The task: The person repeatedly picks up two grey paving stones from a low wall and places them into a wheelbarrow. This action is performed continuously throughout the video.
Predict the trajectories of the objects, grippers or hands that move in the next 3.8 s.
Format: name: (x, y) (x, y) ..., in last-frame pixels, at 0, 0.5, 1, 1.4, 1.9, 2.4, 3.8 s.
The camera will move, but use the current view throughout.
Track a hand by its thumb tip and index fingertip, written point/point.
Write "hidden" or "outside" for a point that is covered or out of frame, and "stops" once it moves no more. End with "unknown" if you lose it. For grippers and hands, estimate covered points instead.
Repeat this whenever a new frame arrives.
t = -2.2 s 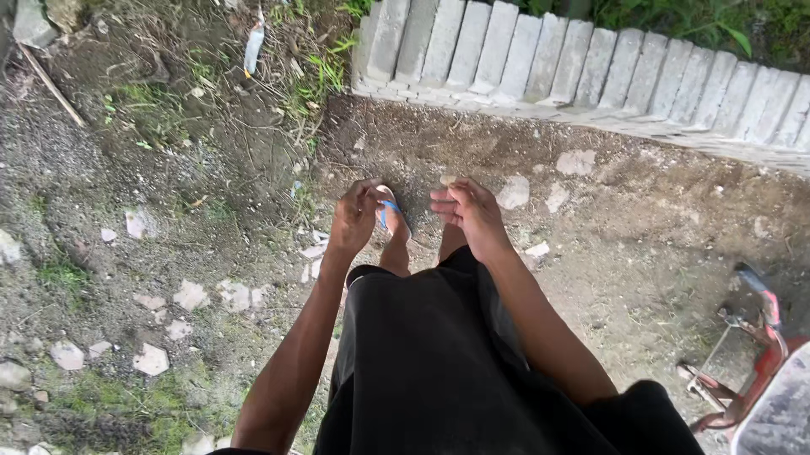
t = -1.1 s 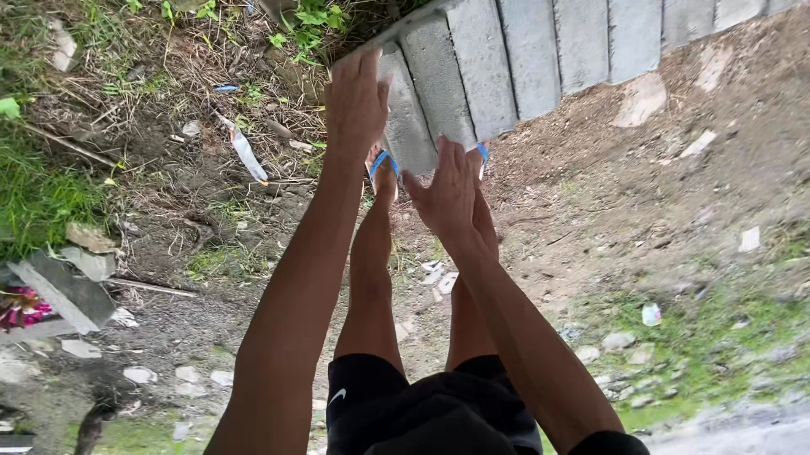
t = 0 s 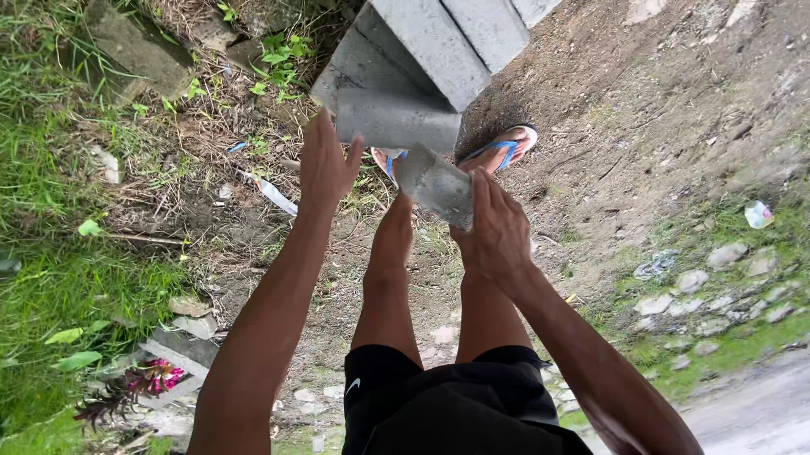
grey paving stone: (437, 187) (361, 258) (349, 270) (384, 240) (435, 183) (563, 34) outside
grey paving stone: (396, 121) (278, 178) (306, 247) (341, 226) (381, 155) (488, 4) outside
left hand: (353, 133)/(328, 103) (287, 179)/(300, 163) (298, 255)/(297, 234) (333, 238)/(326, 216) (365, 172)/(368, 140) (466, 27)/outside outside
right hand: (444, 230)/(459, 179) (360, 288)/(398, 264) (348, 288)/(366, 276) (381, 257)/(398, 247) (425, 208)/(452, 197) (549, 76)/(596, 42) outside

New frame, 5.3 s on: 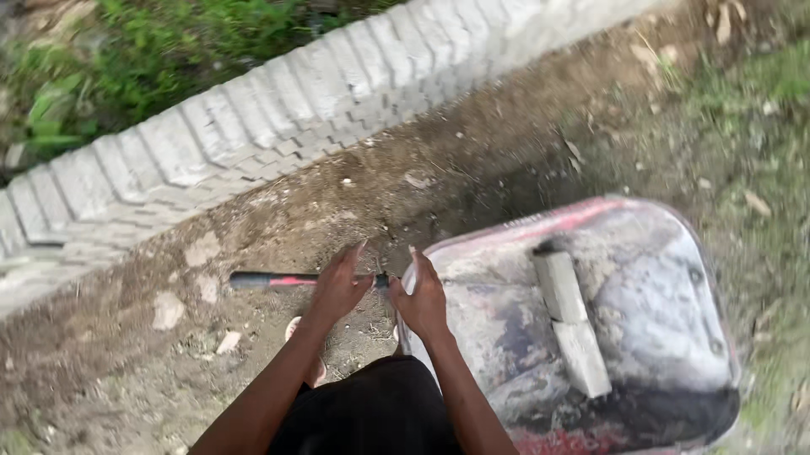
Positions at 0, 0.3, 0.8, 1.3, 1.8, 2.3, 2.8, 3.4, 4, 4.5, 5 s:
left hand: (375, 278)/(367, 244) (154, 332)/(139, 311) outside outside outside outside outside outside outside outside outside
right hand: (397, 285)/(414, 252) (169, 325)/(176, 288) outside outside outside outside outside outside outside outside outside

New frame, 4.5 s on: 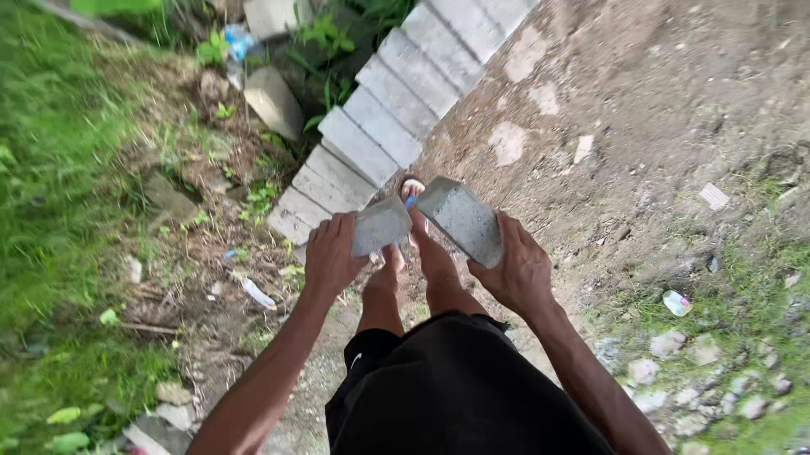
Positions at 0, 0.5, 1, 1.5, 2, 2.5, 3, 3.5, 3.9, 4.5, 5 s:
grey paving stone: (461, 221) (694, 282) outside outside outside outside outside outside outside hidden hidden
grey paving stone: (373, 227) (590, 220) outside outside outside outside outside outside outside hidden hidden
left hand: (365, 252)/(355, 215) (568, 259)/(582, 196) outside outside outside outside outside outside outside outside (583, 286)/(563, 286)
right hand: (470, 261)/(497, 214) (688, 333)/(746, 302) outside outside outside outside outside outside outside outside (603, 255)/(580, 242)

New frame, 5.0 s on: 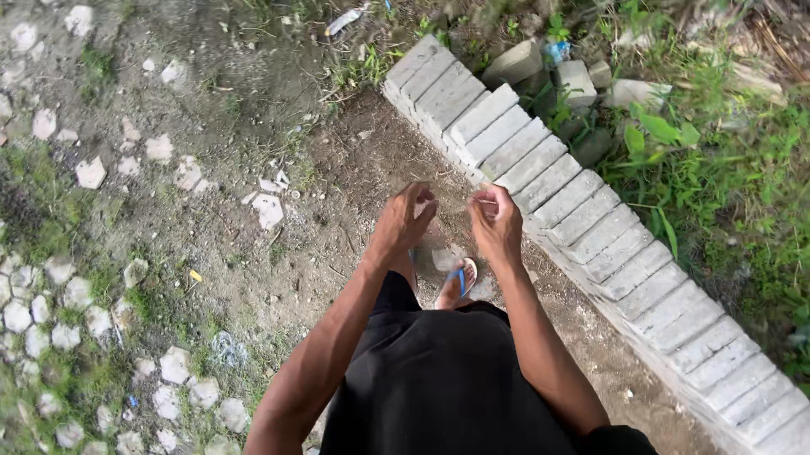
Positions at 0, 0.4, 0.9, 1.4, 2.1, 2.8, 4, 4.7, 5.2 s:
grey paving stone: (483, 115) (483, 115) (490, 110) (472, 103) (466, 157) (489, 169) outside outside outside
grey paving stone: (499, 135) (499, 135) (499, 135) (499, 135) (504, 125) (482, 126) outside outside outside
left hand: (435, 205)/(434, 194) (473, 117)/(479, 109) (505, 93)/(517, 82) (483, 80)/(484, 77) (505, 117)/(522, 105) (471, 135)/(487, 138) outside outside outside
right hand: (470, 203)/(476, 193) (505, 137)/(516, 138) (486, 107)/(501, 112) (458, 103)/(486, 106) (456, 142)/(482, 166) (473, 164)/(499, 185) outside outside outside

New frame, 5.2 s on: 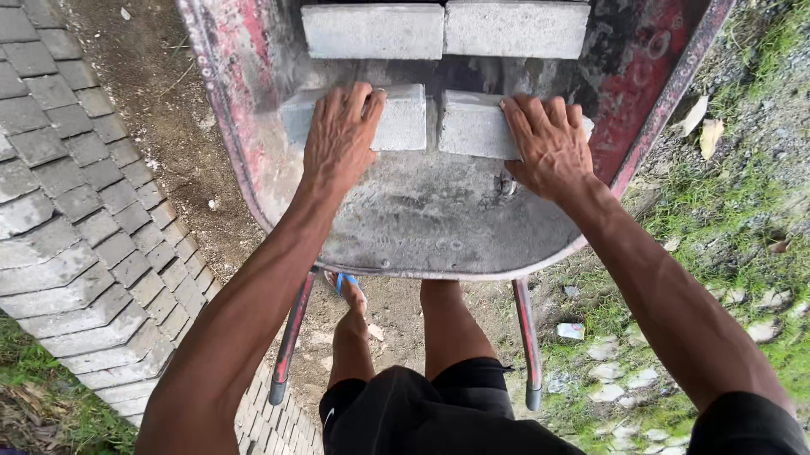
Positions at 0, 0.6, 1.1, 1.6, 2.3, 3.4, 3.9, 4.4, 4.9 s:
grey paving stone: (509, 126) (499, 85) (486, 86) stops
grey paving stone: (357, 118) (370, 88) (359, 86) stops
left hand: (366, 150)/(374, 100) (375, 101)/(392, 46) (240, 439)/(207, 428) outside outside outside outside outside outside
right hand: (514, 171)/(507, 106) (499, 106)/(480, 49) (243, 453)/(196, 446) outside outside outside outside outside outside

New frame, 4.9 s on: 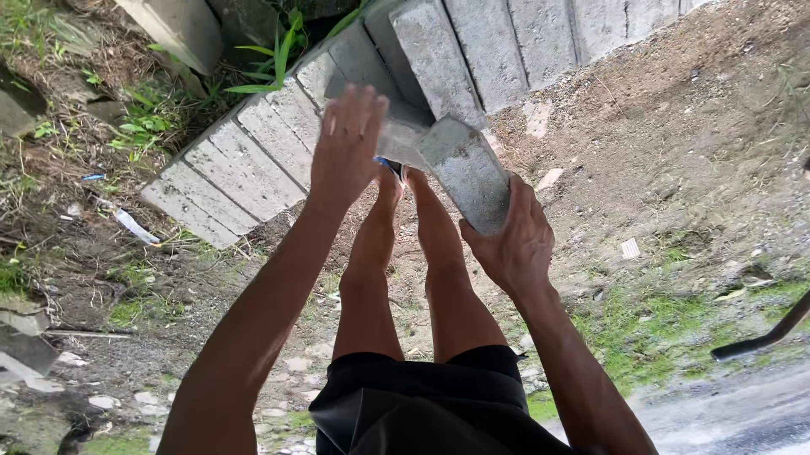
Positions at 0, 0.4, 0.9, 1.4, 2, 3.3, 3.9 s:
grey paving stone: (466, 174) (499, 196) (681, 414) outside outside outside outside
grey paving stone: (380, 130) (371, 144) (553, 333) outside outside outside outside
left hand: (373, 142)/(376, 93) (382, 154)/(393, 135) (550, 402)/(622, 361) outside outside outside outside
right hand: (463, 221)/(508, 173) (503, 255)/(554, 204) outside outside outside outside outside

